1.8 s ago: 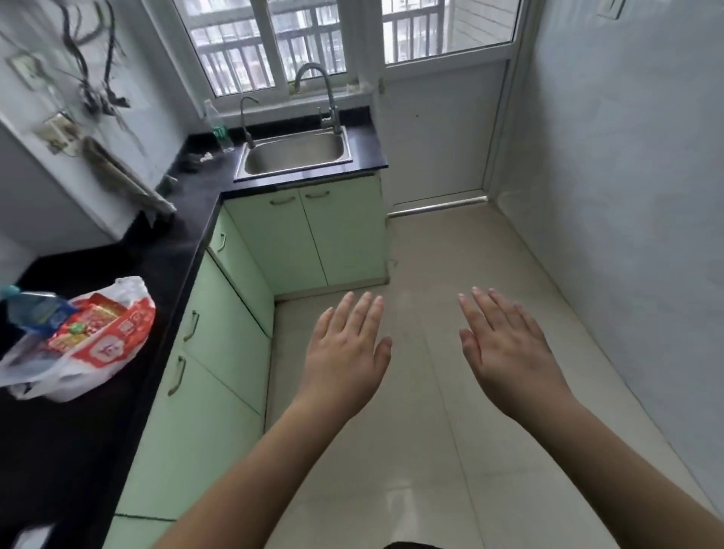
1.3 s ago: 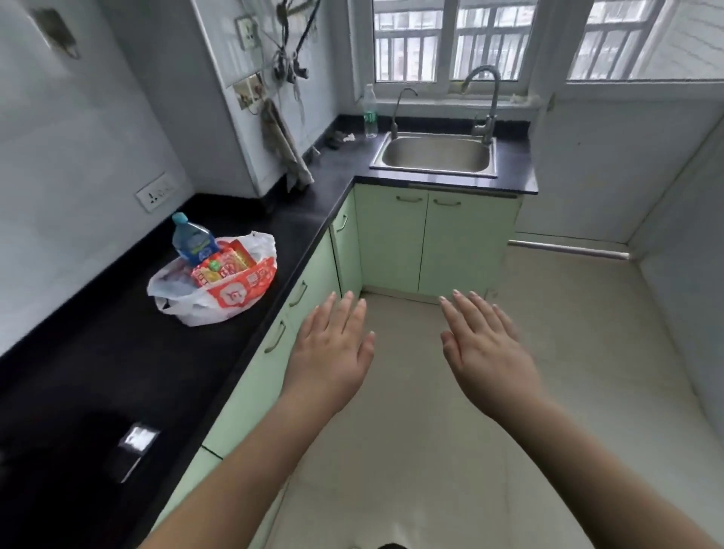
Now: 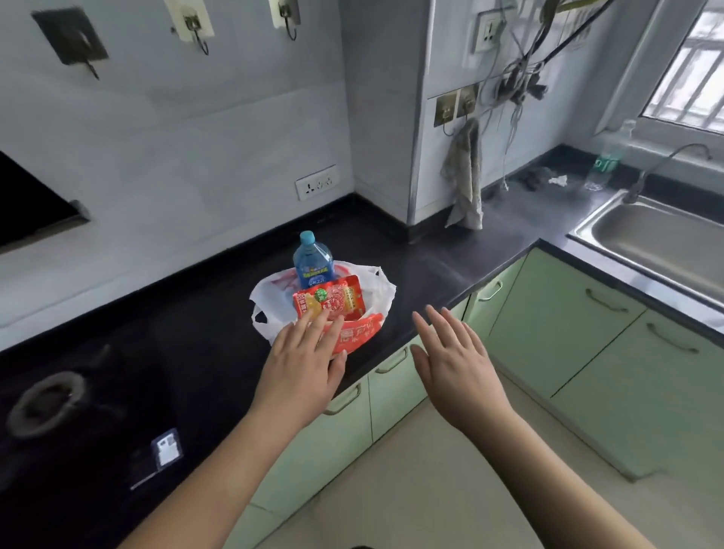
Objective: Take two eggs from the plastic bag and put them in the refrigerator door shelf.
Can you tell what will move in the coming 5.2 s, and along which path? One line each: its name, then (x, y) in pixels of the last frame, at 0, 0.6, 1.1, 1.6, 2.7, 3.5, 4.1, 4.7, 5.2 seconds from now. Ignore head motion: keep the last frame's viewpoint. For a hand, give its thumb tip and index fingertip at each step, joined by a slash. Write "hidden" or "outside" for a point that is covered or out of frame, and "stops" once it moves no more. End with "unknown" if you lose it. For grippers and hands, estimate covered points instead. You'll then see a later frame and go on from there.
light brown egg: hidden hidden hidden hidden (314, 300) (322, 309) (317, 304) (286, 300) (255, 293)
light brown egg: hidden hidden hidden hidden (337, 290) (337, 301) (339, 300) (337, 286) (317, 287)
red snack packet: (329, 299) (329, 299) (329, 299) (328, 298) (339, 330) (337, 337) stops
left hand: (341, 350)/(334, 318) (302, 301)/(293, 280) (303, 291)/(294, 278) (306, 294)/(297, 281) (319, 308)/(317, 302) (320, 315)/(316, 300) (320, 308)/(316, 295) (289, 294)/(289, 293) (249, 282)/(265, 286)
right hand: (414, 344)/(419, 317) (342, 289)/(347, 269) (340, 286)/(340, 266) (343, 283)/(338, 265) (344, 301)/(341, 294) (340, 310)/(331, 294) (338, 308)/(332, 294) (336, 283)/(330, 287) (321, 277)/(315, 278)

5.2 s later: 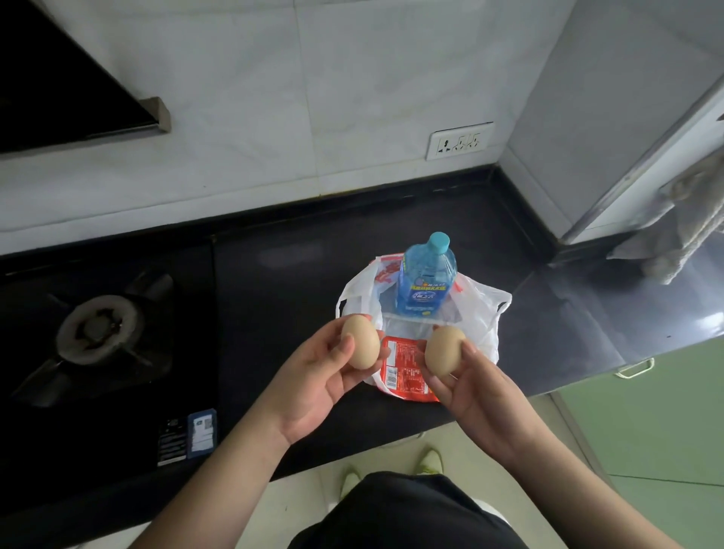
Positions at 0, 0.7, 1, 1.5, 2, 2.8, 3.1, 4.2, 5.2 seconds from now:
light brown egg: (360, 342) (376, 406) (425, 451) outside hidden hidden hidden hidden hidden
light brown egg: (445, 350) (460, 397) (510, 431) outside outside hidden hidden hidden hidden
left hand: (360, 335)/(372, 322) (374, 395)/(385, 369) (436, 448)/(422, 406) outside unknown
right hand: (458, 342)/(441, 326) (476, 395)/(429, 373) (532, 428)/(468, 404) outside unknown

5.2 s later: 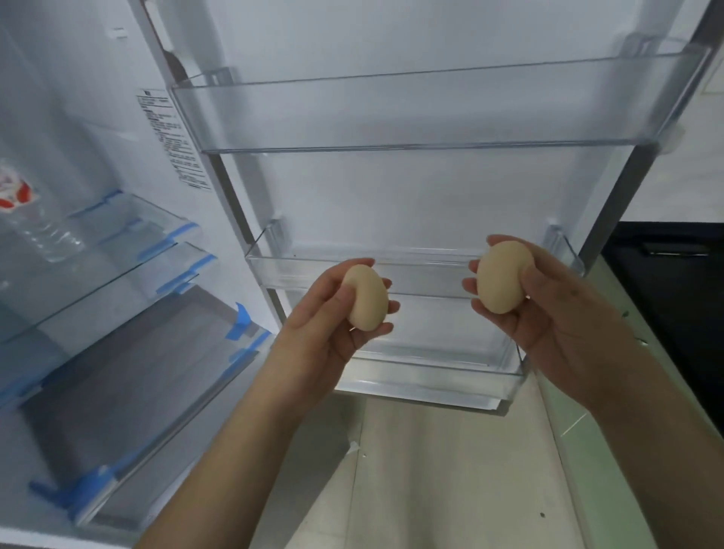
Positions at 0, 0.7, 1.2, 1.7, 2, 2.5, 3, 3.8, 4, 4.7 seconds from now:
light brown egg: (365, 298) (354, 215) (371, 239) (374, 251) (372, 251) stops
light brown egg: (505, 276) (453, 217) (418, 246) (413, 257) stops
left hand: (352, 286)/(375, 265) (363, 216)/(372, 194) (378, 246)/(385, 227) (378, 262)/(385, 240) (380, 261)/(383, 238) (368, 233)/(364, 219) (371, 260)/(363, 231) (331, 369)/(322, 314) (304, 404)/(289, 346) outside/(248, 473)
right hand: (532, 262)/(490, 239) (453, 205)/(438, 196) (402, 256)/(401, 234) (401, 267)/(400, 246) (400, 267)/(404, 242) (420, 246)/(427, 229) (430, 260)/(437, 228) (378, 360)/(392, 309) (354, 399)/(374, 345) outside/(346, 508)

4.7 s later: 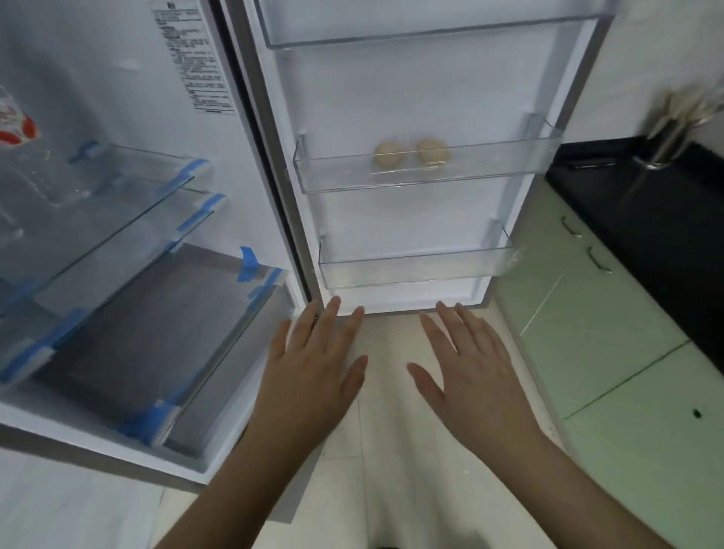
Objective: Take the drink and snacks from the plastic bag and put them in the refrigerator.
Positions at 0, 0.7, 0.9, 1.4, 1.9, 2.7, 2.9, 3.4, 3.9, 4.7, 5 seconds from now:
left hand: (362, 355)/(349, 315) outside/(672, 483) outside outside unknown
right hand: (416, 361)/(430, 321) outside outside outside unknown

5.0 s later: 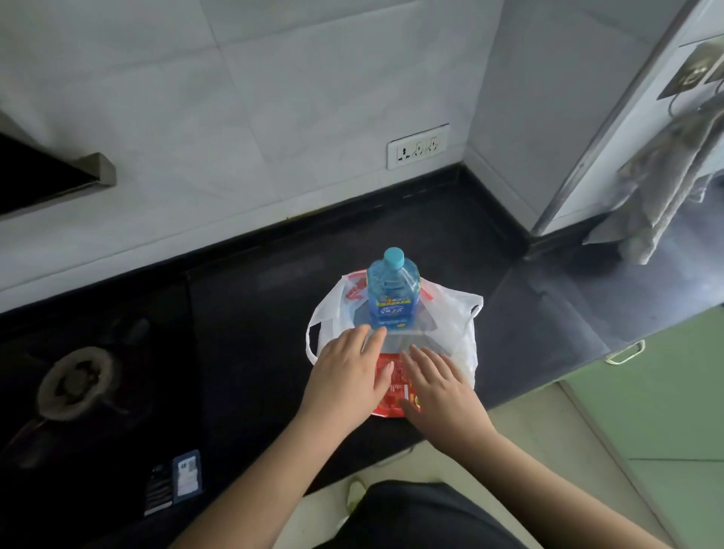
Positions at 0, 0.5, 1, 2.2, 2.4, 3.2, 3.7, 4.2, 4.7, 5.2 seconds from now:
blue drink bottle: (393, 292) (392, 294) (392, 294) (390, 291) (390, 289) (359, 285) (297, 322) (255, 372) (228, 534) outside
red snack packet: (395, 384) (404, 382) (402, 383) (412, 338) (440, 339) (460, 356) (399, 359) (378, 377) (351, 456) outside
left hand: (390, 359)/(381, 322) (387, 310)/(365, 286) (397, 312)/(373, 277) (401, 318)/(386, 282) (405, 318)/(387, 280) (374, 320)/(342, 271) (305, 365)/(266, 316) (277, 424)/(218, 384) outside outside
right hand: (395, 394)/(400, 345) (395, 406)/(396, 364) (403, 402)/(400, 367) (440, 353)/(424, 335) (460, 342)/(452, 343) (469, 358)/(467, 352) (403, 362)/(401, 357) (386, 379)/(385, 375) (360, 461)/(359, 456) outside

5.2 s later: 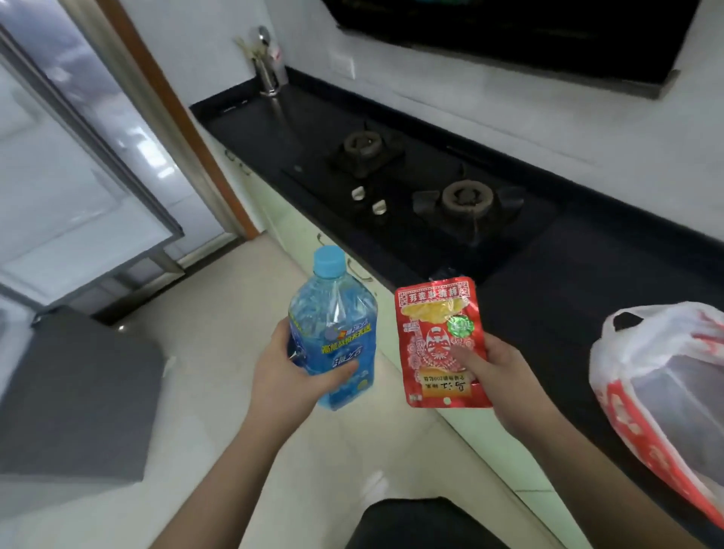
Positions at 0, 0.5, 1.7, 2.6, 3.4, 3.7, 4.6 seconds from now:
blue drink bottle: (333, 333) (55, 450) outside outside outside outside outside
red snack packet: (442, 343) (214, 396) (30, 309) outside outside outside outside
left hand: (352, 370)/(321, 321) (95, 479)/(42, 447) outside outside outside outside outside
right hand: (450, 340)/(448, 337) (219, 394)/(218, 389) (35, 296)/(35, 300) outside outside outside outside

